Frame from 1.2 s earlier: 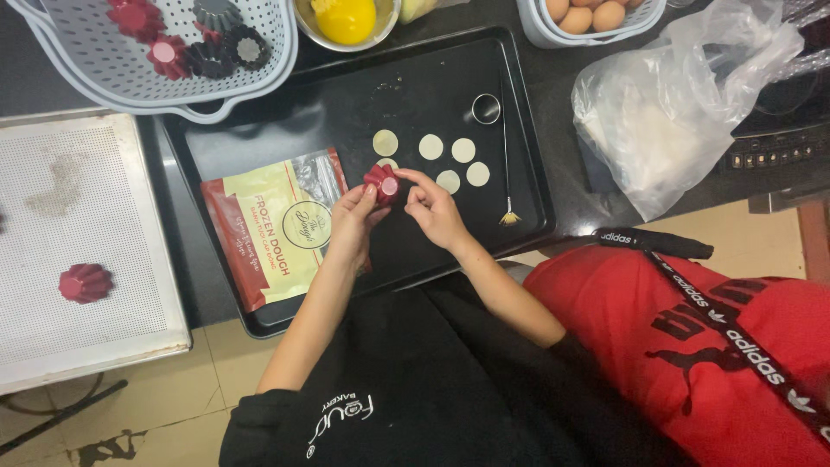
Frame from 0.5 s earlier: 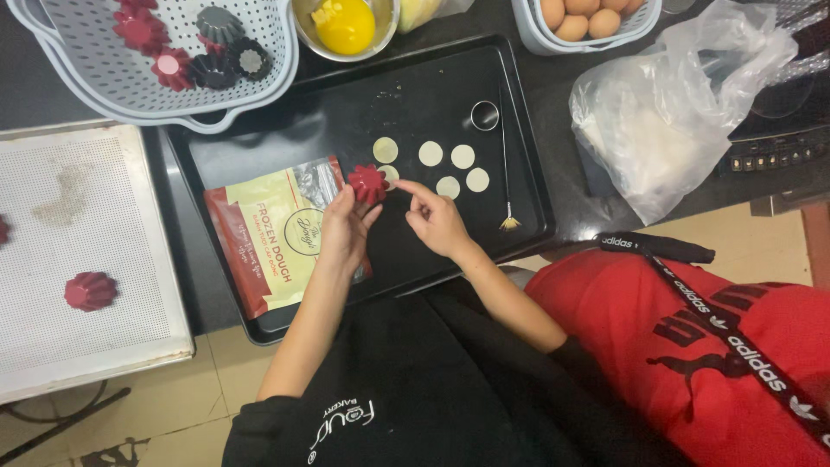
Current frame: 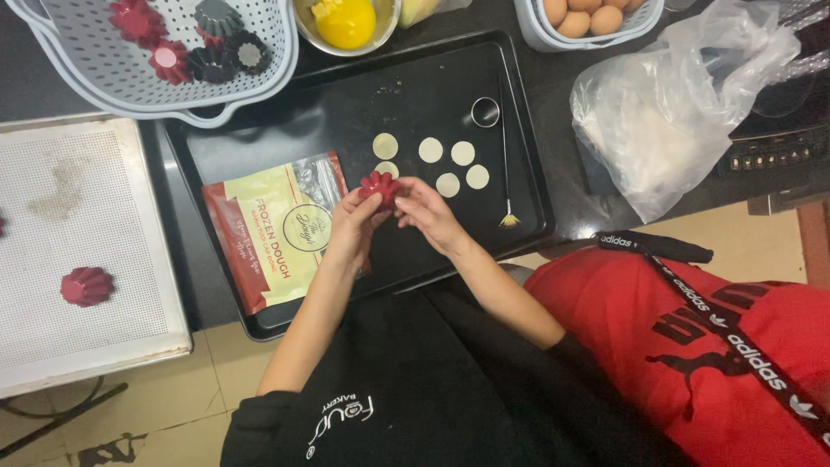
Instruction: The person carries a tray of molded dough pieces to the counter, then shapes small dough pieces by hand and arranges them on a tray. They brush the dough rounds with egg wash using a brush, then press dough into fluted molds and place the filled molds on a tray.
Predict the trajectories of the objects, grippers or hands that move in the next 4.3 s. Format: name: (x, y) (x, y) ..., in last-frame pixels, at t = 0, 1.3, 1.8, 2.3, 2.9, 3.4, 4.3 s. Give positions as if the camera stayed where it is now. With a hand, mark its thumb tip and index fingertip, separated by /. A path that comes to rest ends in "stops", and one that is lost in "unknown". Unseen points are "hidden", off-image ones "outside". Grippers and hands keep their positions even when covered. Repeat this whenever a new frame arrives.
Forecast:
red fluted mold: (379, 189) (402, 207) (390, 191) (403, 203) (395, 188) (393, 194) (406, 220)
left hand: (376, 197)/(382, 188) (406, 225)/(404, 213) (395, 202)/(395, 193) (391, 209)/(387, 182) (385, 196)/(383, 181) (386, 195)/(384, 190) (405, 241)/(396, 224)
right hand: (399, 203)/(394, 184) (414, 222)/(398, 197) (395, 229)/(390, 172) (397, 231)/(391, 181) (409, 196)/(399, 173) (399, 191)/(398, 184) (416, 241)/(417, 225)

